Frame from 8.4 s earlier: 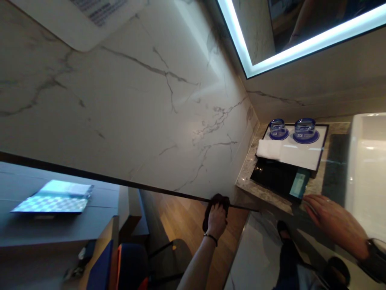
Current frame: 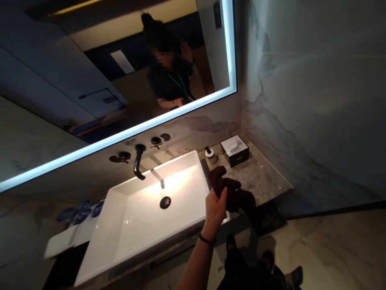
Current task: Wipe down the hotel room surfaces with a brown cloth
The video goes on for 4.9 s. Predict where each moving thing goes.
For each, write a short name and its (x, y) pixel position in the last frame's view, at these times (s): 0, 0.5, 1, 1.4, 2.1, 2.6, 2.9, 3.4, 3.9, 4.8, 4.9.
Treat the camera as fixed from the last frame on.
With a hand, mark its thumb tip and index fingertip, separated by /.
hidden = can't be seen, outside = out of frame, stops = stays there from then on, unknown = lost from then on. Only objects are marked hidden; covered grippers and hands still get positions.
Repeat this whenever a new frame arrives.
brown cloth: (232, 193) (260, 187) (234, 194) (225, 163) (226, 149) (236, 144) (233, 147) (226, 161) (218, 178) (214, 164) (211, 161)
black tissue box with white top: (235, 150) (235, 150) (235, 150) (235, 150) (245, 155) (246, 158) (244, 157) (245, 165) (253, 167) (234, 145) (234, 145)
left hand: (226, 189)/(224, 188) (271, 187)/(262, 174) (244, 201)/(241, 189) (221, 161)/(216, 158) (226, 146)/(227, 140) (243, 141)/(250, 137) (234, 147)/(236, 145) (227, 163)/(226, 161) (218, 180)/(214, 176) (219, 170)/(214, 162) (217, 165)/(211, 158)

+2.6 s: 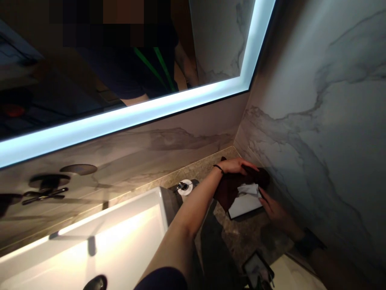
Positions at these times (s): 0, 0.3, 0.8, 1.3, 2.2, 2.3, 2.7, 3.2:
brown cloth: (234, 180) (226, 176) (214, 200) (204, 248) (194, 201) (191, 194) (193, 191) (225, 252)
black tissue box with white top: (246, 201) (243, 199) (244, 211) (254, 214) (236, 197) stops
white soap dispenser with black pump: (185, 188) (185, 188) (185, 188) (185, 188) (188, 185) (192, 179) (200, 179) (193, 193)
left hand: (245, 177)/(257, 172) (229, 179)/(230, 172) (217, 205)/(215, 198) (204, 255)/(196, 242) (202, 210)/(194, 197) (199, 201)/(191, 189) (207, 197)/(201, 185) (226, 275)/(226, 250)
right hand: (260, 199)/(256, 187) (260, 200)/(255, 188) (262, 202)/(256, 193) (278, 217)/(271, 211) (187, 185)/(184, 182) (192, 179)/(191, 176) (199, 171)/(203, 168) (190, 191)/(193, 189)

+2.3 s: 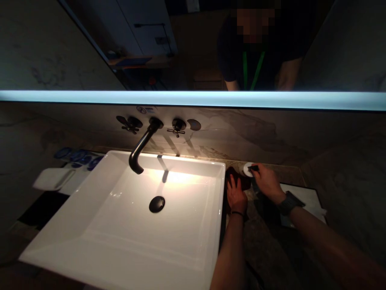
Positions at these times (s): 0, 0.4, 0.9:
brown cloth: (237, 182) (240, 181) (248, 254)
white soap dispenser with black pump: (249, 170) (263, 172) (243, 182)
left hand: (242, 193)/(239, 178) (251, 194)/(249, 180) (241, 273)/(250, 252)
right hand: (254, 168)/(252, 166) (275, 164)/(276, 165) (247, 178)/(248, 178)

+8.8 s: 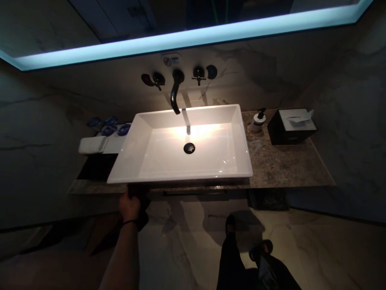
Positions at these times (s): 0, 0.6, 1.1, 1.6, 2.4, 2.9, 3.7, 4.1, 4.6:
brown cloth: (232, 192) (263, 192) (274, 149) (267, 148) stops

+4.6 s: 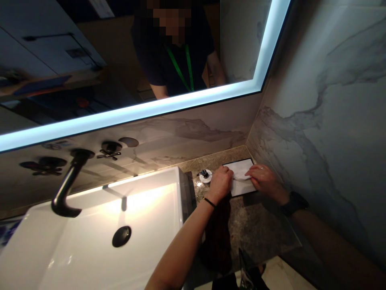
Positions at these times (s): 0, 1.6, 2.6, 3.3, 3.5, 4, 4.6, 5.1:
brown cloth: (217, 238) (217, 238) (217, 238) (217, 238) (217, 238) (217, 238) (213, 223) (240, 214)
left hand: (232, 178)/(233, 179) (236, 179)/(239, 173) (238, 178)/(242, 175) (234, 178)/(241, 174) (235, 177)/(241, 170) (234, 175)/(240, 171) (227, 214)/(228, 206) (249, 202)/(249, 191)
right hand: (252, 177)/(245, 176) (253, 176)/(253, 179) (246, 178)/(249, 181) (253, 175)/(249, 175) (249, 174)/(246, 175) (249, 172)/(252, 178) (250, 168)/(248, 166) (255, 195)/(251, 187)

